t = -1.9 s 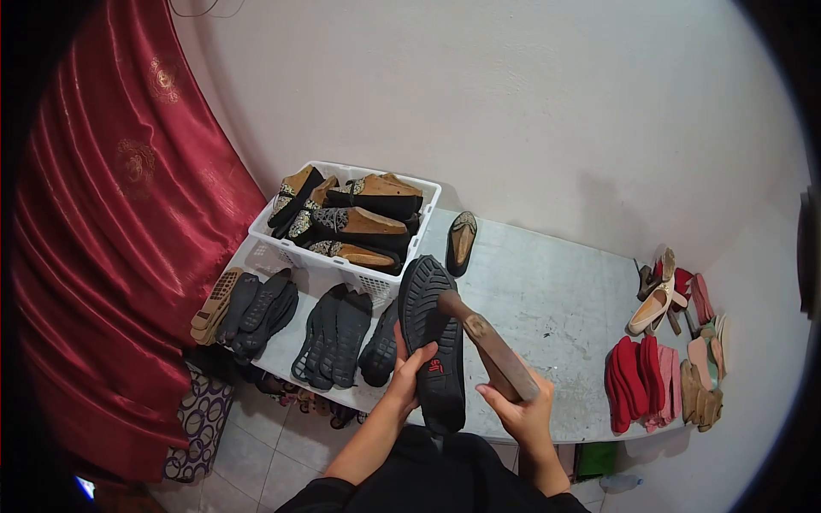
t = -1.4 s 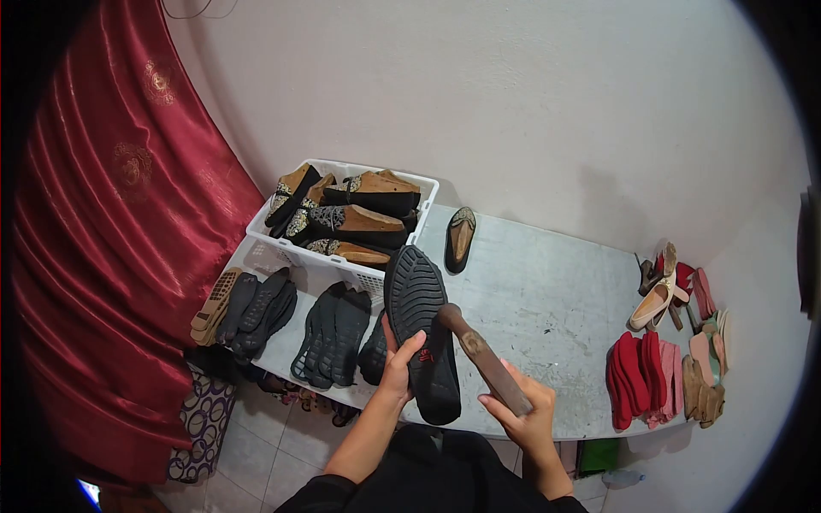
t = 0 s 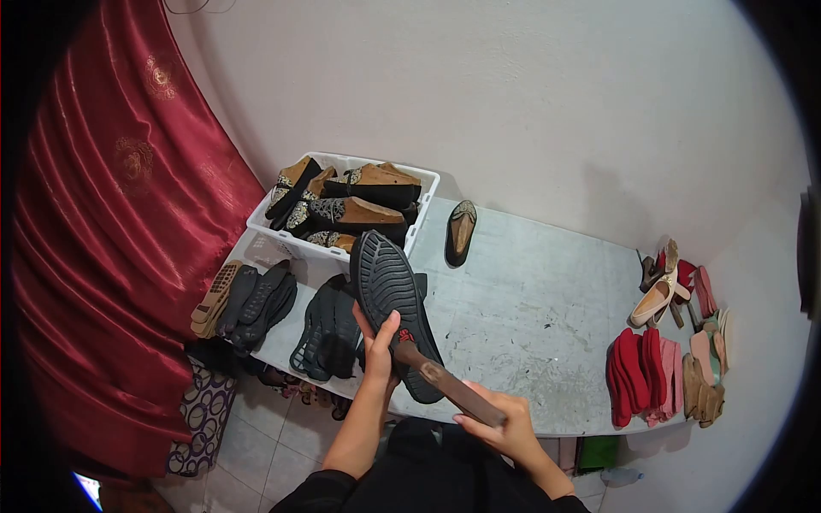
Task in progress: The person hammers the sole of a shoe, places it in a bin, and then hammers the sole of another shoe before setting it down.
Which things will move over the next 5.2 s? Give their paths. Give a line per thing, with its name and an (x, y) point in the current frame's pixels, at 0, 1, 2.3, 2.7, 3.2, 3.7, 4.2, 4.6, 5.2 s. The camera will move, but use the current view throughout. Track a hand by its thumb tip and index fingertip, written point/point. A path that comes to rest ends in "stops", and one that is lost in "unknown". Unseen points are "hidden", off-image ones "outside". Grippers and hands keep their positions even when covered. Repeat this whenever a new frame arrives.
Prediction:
hammer with wooden handle: (452, 387) (466, 404) (491, 353) (516, 346) (528, 308) (495, 316) (474, 353) (493, 331) (491, 309)
black shoe with silver pattern and ribbed sole: (395, 315) (376, 310) (422, 324) (437, 331) (443, 336) (445, 337) (432, 333) (430, 332) (437, 333)
left hand: (395, 314)/(368, 293) (374, 306)/(347, 288) (422, 330)/(396, 301) (439, 339)/(411, 307) (446, 345)/(417, 308) (449, 345)/(421, 310) (437, 337)/(408, 308) (432, 335)/(406, 307) (440, 339)/(414, 309)
right hand: (456, 422)/(465, 384) (471, 436)/(469, 396) (486, 397)/(499, 357) (495, 388)/(512, 353) (512, 365)/(529, 323) (488, 371)/(506, 330) (475, 399)/(488, 353) (480, 383)/(495, 341) (481, 360)/(495, 316)

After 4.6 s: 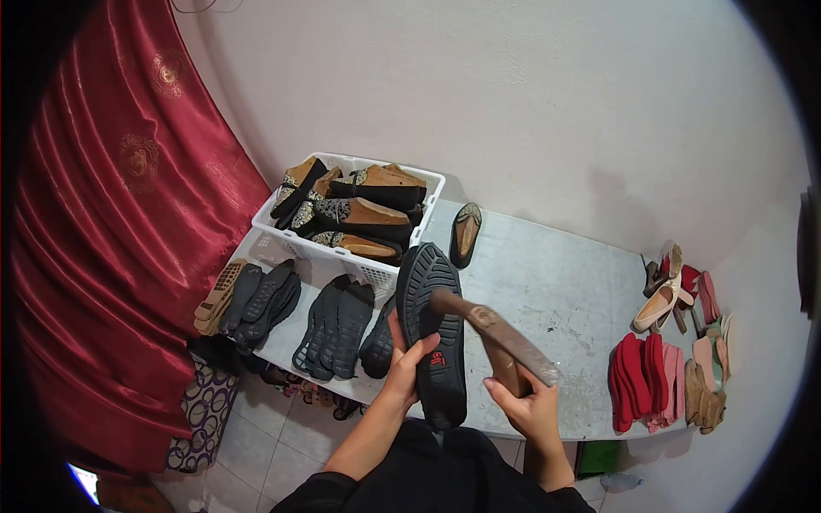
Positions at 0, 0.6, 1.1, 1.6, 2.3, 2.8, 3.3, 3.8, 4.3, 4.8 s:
hammer with wooden handle: (495, 333) (494, 311) (482, 322) (497, 356) (475, 379) (470, 384) (462, 392) (470, 401) (475, 377) (496, 340)
black shoe with silver pattern and ribbed sole: (432, 333) (440, 335) (434, 329) (424, 323) (411, 322) (411, 323) (407, 319) (390, 312) (400, 317) (421, 325)
left hand: (435, 336)/(409, 308) (442, 341)/(417, 310) (435, 336)/(412, 306) (425, 325)/(407, 298) (410, 320)/(387, 295) (409, 319)/(391, 298) (404, 317)/(391, 300) (390, 310)/(369, 291) (397, 315)/(376, 294) (421, 329)/(393, 300)
right hand: (481, 385)/(497, 343) (483, 362)/(498, 318) (482, 362)/(497, 325) (488, 396)/(502, 358) (482, 419)/(485, 381) (481, 425)/(482, 386) (485, 429)/(483, 393) (486, 433)/(484, 399) (486, 419)/(489, 382) (494, 392)/(504, 362)

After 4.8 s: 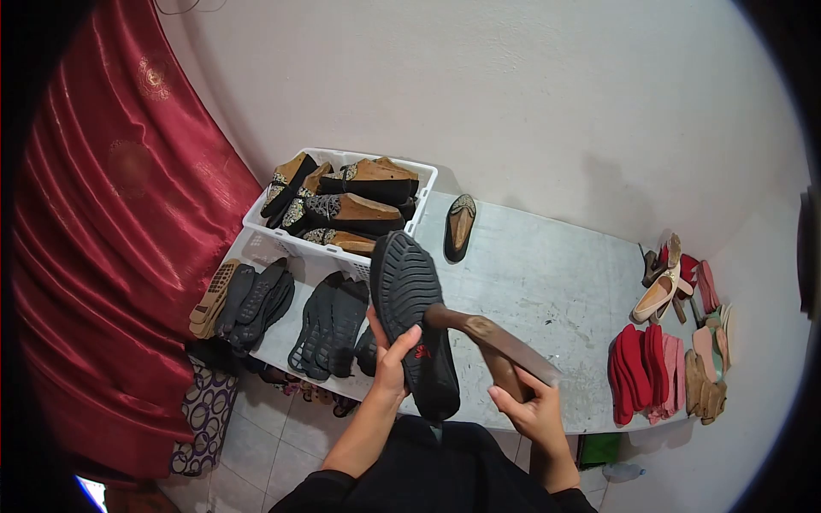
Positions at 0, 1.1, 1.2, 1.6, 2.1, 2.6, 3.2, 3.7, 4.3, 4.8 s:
hammer with wooden handle: (491, 340) (499, 328) (503, 339) (472, 354) (482, 347) (489, 384) (458, 410) (535, 355) (499, 359) (491, 368)
black shoe with silver pattern and ribbed sole: (414, 324) (442, 339) (442, 338) (435, 336) (427, 333) (414, 331) (407, 330) (389, 324) (391, 329) (403, 339)
left hand: (415, 329)/(385, 299) (446, 349)/(420, 308) (443, 347)/(417, 307) (436, 343)/(411, 308) (425, 339)/(403, 307) (410, 327)/(395, 307) (402, 322)/(384, 303) (382, 317)/(369, 301) (383, 321)/(387, 310) (393, 330)/(407, 327)
right hand: (490, 394)/(501, 363) (488, 379)/(504, 348) (485, 385)/(500, 352) (473, 400)/(483, 362) (477, 394)/(492, 359) (480, 417)/(490, 385) (472, 440)/(472, 407) (528, 384)/(524, 378) (503, 377)/(514, 365) (490, 383)/(504, 364)

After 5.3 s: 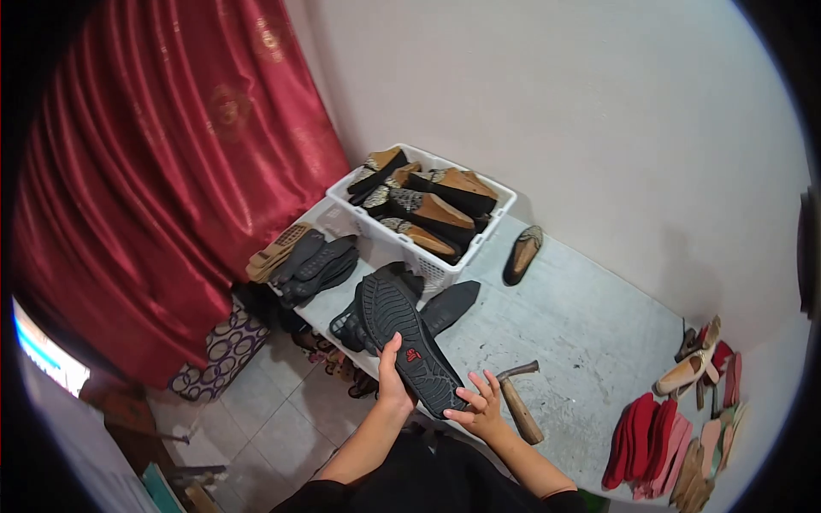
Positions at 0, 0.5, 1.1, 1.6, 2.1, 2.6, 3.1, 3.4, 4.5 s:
black shoe with silver pattern and ribbed sole: (408, 346) (376, 378) (405, 369) (428, 312) (393, 178) (385, 176) (388, 182) (382, 182) (386, 177)
left hand: (396, 336)/(414, 333) (356, 365)/(389, 361) (353, 330)/(372, 315) (386, 312)/(383, 280) (357, 208)/(359, 216) (362, 190)/(358, 206) (365, 192)/(354, 209) (366, 197)/(354, 207) (528, 285)/(526, 258)
right hand: (445, 409)/(439, 411) (430, 425)/(415, 430) (458, 422)/(441, 422) (443, 348)/(453, 284) (412, 154)/(426, 143) (406, 139)/(412, 148) (407, 150)/(413, 160) (401, 147)/(407, 139) (542, 426)/(559, 419)

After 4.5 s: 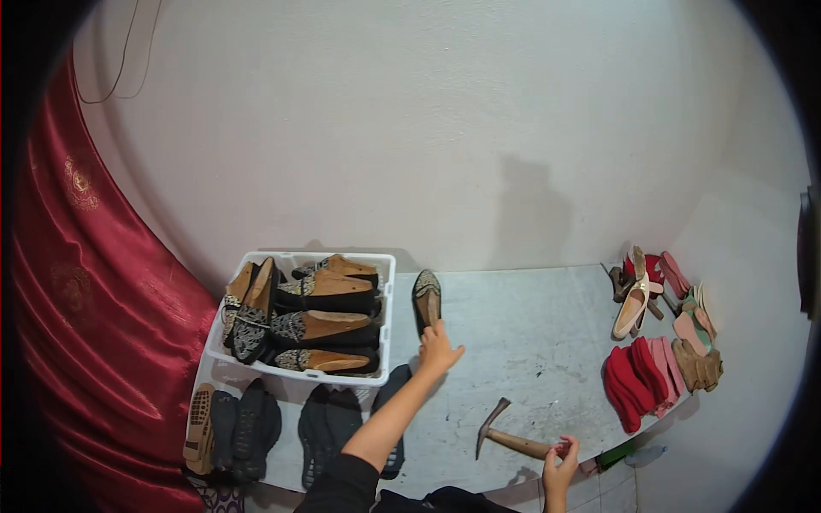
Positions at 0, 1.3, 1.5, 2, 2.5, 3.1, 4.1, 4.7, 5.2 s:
black shoe with gold patterned toe: (427, 304) (489, 383) (524, 380) (529, 382) (503, 417) (493, 410) (457, 424) stops
black ribbed rubber sole: (391, 398) (391, 398) (391, 398) (391, 415) (393, 424) (470, 436) (458, 437) stops
left hand: (458, 347)/(441, 322) (497, 417)/(495, 405) (510, 429)/(525, 419) (411, 428)/(388, 413) (386, 431)/(381, 423) (471, 451)/(454, 423) (473, 481)/(421, 441) (462, 474)/(426, 427) (473, 486)/(436, 445)
right hand: (555, 451)/(566, 438) (552, 389)/(524, 386) (575, 386)/(518, 371) (575, 386)/(524, 387) (547, 420)/(499, 415) (514, 435)/(473, 424) (491, 439)/(448, 427) stops

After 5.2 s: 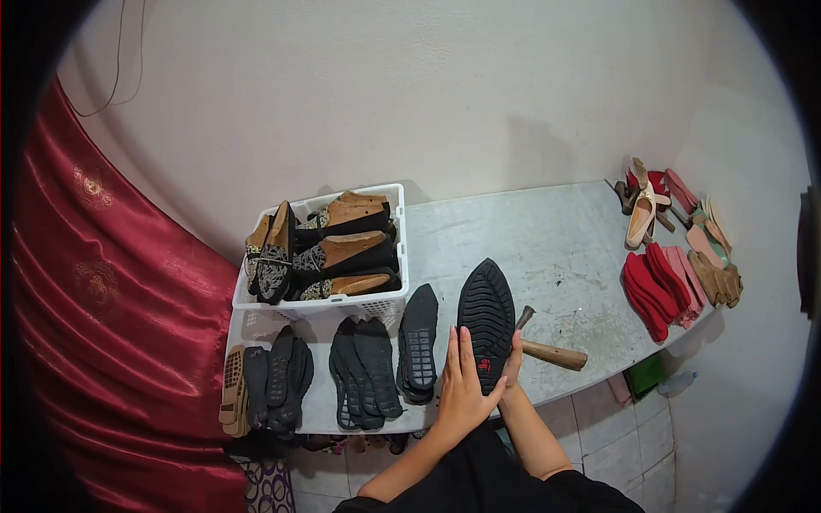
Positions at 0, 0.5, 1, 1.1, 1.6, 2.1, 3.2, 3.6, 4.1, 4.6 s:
hammer with wooden handle: (538, 350) (538, 350) (538, 350) (538, 350) (531, 348) (529, 348) (564, 309) (457, 322) (464, 335) (449, 323)
black shoe with gold patterned toe: (488, 335) (485, 334) (469, 342) (467, 344) (418, 349) (397, 361) (406, 367) stops
black ribbed rubber sole: (486, 332) (484, 331) (469, 340) (467, 342) (415, 348) (395, 360) (404, 364) stops
left hand: (505, 379)/(459, 329) (488, 364)/(456, 323) (473, 362)/(463, 339) (471, 363)/(464, 340) (418, 358)/(429, 359) (401, 376)/(411, 366) (416, 387)/(390, 353) stops
right hand: (519, 329)/(476, 321) (499, 343)/(471, 332) (483, 347)/(473, 326) (481, 347)/(474, 323) (551, 377)/(560, 351) (553, 366)/(564, 349) (503, 381)/(517, 367) (459, 392)/(468, 378) (454, 386)/(461, 376) (455, 385)/(460, 367)

